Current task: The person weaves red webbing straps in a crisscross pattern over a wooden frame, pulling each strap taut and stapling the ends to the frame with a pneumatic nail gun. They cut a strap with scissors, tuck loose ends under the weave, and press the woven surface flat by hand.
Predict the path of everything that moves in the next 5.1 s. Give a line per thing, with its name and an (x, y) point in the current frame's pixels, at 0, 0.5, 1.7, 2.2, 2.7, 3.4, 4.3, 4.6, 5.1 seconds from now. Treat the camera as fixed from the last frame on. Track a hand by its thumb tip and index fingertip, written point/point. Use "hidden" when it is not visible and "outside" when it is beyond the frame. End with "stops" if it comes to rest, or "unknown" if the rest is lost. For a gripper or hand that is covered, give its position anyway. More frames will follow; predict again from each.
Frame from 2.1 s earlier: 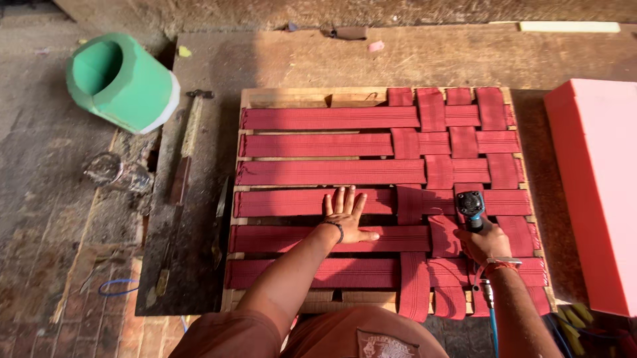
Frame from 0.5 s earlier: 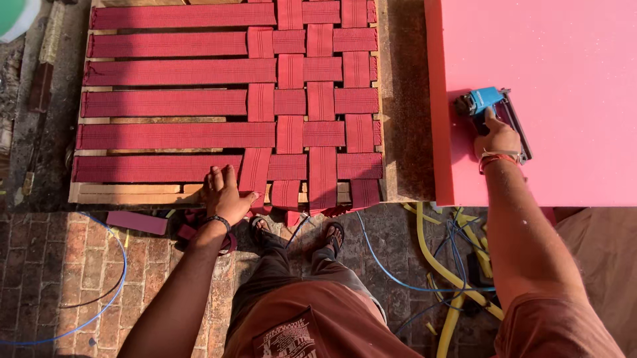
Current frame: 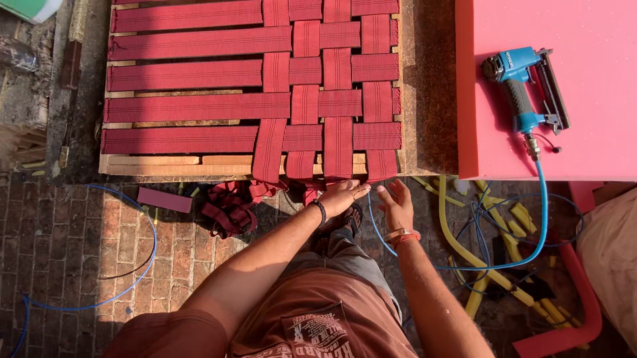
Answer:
red webbing strap: (378, 114) (384, 168) (374, 166) (375, 155) (374, 153) (374, 156) (371, 156) (368, 152) (368, 163)
left hand: (372, 185)/(361, 179) (368, 177)/(371, 174) (364, 152)/(376, 156) (378, 159)/(380, 172) (384, 182)/(380, 188) (361, 143)/(355, 142) (374, 166)/(377, 173) (378, 156)/(374, 178) (370, 185)/(375, 202)
right hand: (380, 186)/(395, 178) (374, 175)/(388, 186) (362, 213)/(361, 225) (384, 172)/(374, 180) (392, 148)/(378, 163) (367, 155)/(368, 178) (385, 184)/(378, 120) (386, 174)/(368, 116) (390, 178)/(366, 117)

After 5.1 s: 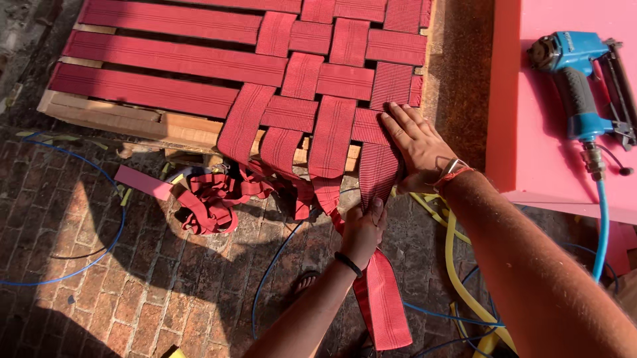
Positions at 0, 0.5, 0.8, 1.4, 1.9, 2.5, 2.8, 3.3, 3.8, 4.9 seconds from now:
blue pneumatic staple gun: (580, 85) (580, 85) (586, 82) (446, 231) (421, 222) (431, 218) (435, 224) (402, 92) (373, 89) (373, 89)
red webbing strap: (378, 167) (381, 167) (383, 171) (392, 179) (393, 177) (396, 179) (395, 176) (398, 178) (387, 162) (387, 162)
red webbing strap: (331, 134) (331, 134) (331, 134) (331, 134) (331, 134) (331, 134) (331, 134) (331, 134) (336, 151) (348, 155)
left hand: (376, 200)/(379, 223) (387, 188)/(385, 201) (389, 193)/(382, 211) (396, 205)/(387, 220) (400, 205)/(395, 216) (403, 206)/(396, 220) (405, 203)/(394, 219) (409, 201)/(413, 220) (346, 205)/(341, 201) (370, 99)/(381, 107)
right hand: (403, 195)/(385, 113) (492, 148)/(529, 104) (545, 126)/(607, 84) (422, 255)/(425, 265) (405, 243)/(408, 244) (411, 236)/(416, 248) (418, 240)/(423, 253) (401, 133)/(415, 85) (365, 175)/(377, 158) (359, 202)/(376, 157)

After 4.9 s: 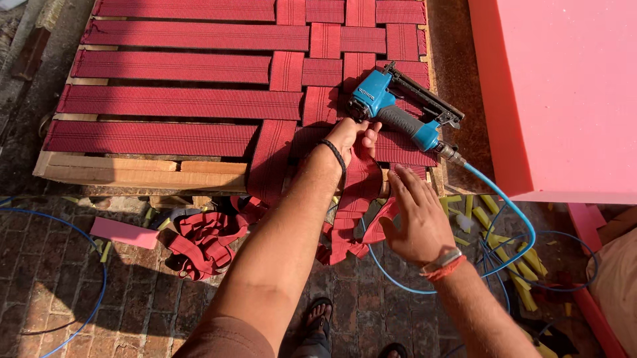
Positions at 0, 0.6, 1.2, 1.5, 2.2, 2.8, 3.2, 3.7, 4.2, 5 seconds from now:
blue pneumatic staple gun: (398, 111) (398, 111) (398, 111) (398, 111) (398, 111) (398, 111) (398, 111) (398, 111) (398, 111) (421, 218)
red webbing strap: (363, 174) (356, 165) (358, 169) (358, 168) (355, 184) (352, 155) (354, 159) (357, 170) (357, 164) (366, 172)
left hand: (369, 119)/(380, 126) (365, 197)/(371, 216) (364, 205)/(367, 208) (365, 217)/(368, 216) (348, 167)/(368, 185) (356, 172)/(360, 191) (358, 179)/(366, 201) (369, 208)/(375, 218) (361, 195)/(358, 209) (374, 211)/(370, 221)
right hand: (384, 218)/(395, 174) (390, 205)/(386, 150) (356, 199)/(369, 210) (356, 190)/(360, 211) (352, 224)/(348, 246) (371, 198)/(378, 140) (367, 173)/(360, 127) (374, 182)/(363, 134) (377, 177)/(370, 143) (409, 240)/(415, 252)

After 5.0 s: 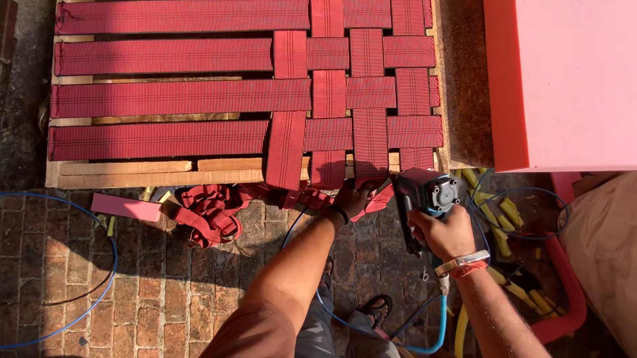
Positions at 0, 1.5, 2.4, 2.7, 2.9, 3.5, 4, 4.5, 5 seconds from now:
blue pneumatic staple gun: (428, 201) (428, 203) (381, 66) (400, 94) stops
red webbing strap: (327, 168) (327, 168) (327, 168) (327, 168) (327, 168) (337, 174) (340, 191) (339, 171) (323, 167)
left hand: (375, 181)/(370, 189) (377, 176)/(374, 179) (310, 181)/(304, 168) (313, 184)/(321, 157) (318, 193)/(320, 171) (340, 117)/(354, 114) (347, 122)/(348, 145) (341, 128)/(348, 132) (335, 179)/(336, 190)
right hand: (412, 213)/(416, 223) (407, 212)/(422, 228) (365, 102)/(368, 66) (370, 165)/(369, 155) (335, 198)/(341, 186) (355, 169)/(349, 174) (347, 251)/(337, 250) (361, 173)/(366, 120) (361, 169)/(362, 118)

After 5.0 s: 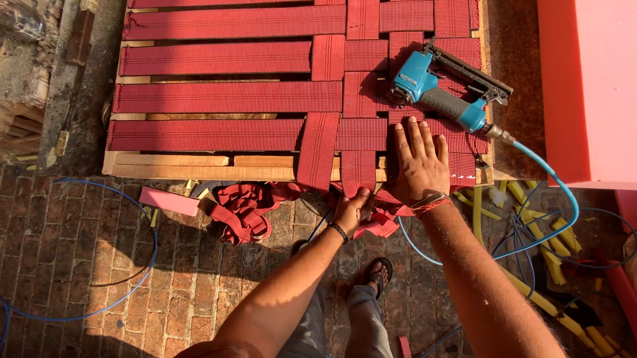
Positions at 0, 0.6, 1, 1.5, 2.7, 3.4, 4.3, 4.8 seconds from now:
blue pneumatic staple gun: (445, 95) (445, 95) (445, 95) (445, 95) (445, 95) (446, 80) (421, 226) (409, 226)
red webbing strap: (357, 172) (364, 167) (366, 164) (367, 175) (365, 158) (373, 173) (395, 195) (402, 193)
left hand: (369, 186)/(369, 198) (372, 198)/(375, 206) (339, 168)/(329, 162) (366, 154)/(382, 169) (369, 189)/(372, 212) (377, 189)/(368, 208) (391, 212)/(377, 230) (399, 206)/(394, 226)
right hand: (396, 177)/(400, 124) (363, 173)/(366, 193) (365, 165)/(367, 193) (360, 212)/(358, 232) (382, 180)/(375, 107) (410, 115)/(451, 57) (409, 246)/(413, 264) (391, 239)/(394, 248)

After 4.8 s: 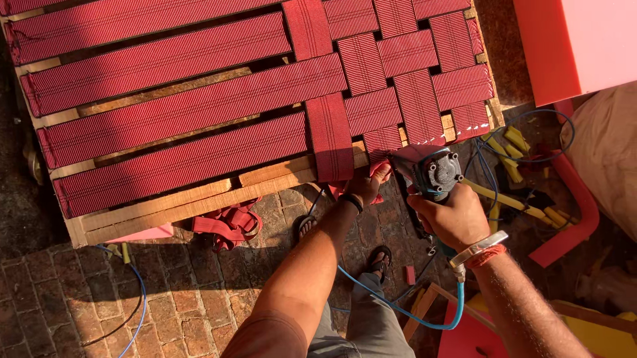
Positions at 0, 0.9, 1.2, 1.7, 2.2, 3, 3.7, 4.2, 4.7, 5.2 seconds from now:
blue pneumatic staple gun: (436, 184) (492, 225) (491, 136) outside (129, 6) (177, 44) (165, 44) (166, 42) (153, 31) (131, 45)
red webbing strap: (382, 144) (378, 140) outside stops
strip of metal staples: hidden hidden hidden hidden hidden hidden hidden outside (35, 77) (39, 102)
left hand: (391, 160)/(388, 179) (386, 150)/(391, 169) (354, 167)/(343, 154) (228, 112)/(208, 123) (1, 75)/(14, 71) outside outside outside (46, 86)/(36, 83) (50, 110)/(49, 90)
right hand: (411, 199)/(414, 206) (456, 233)/(458, 243) (451, 145)/(443, 143) (262, 9)/outside (157, 3)/(157, 15) (208, 49)/(211, 61) (200, 52)/(204, 62) (199, 51)/(202, 60) (186, 38)/(189, 46) (164, 56)/(176, 61)

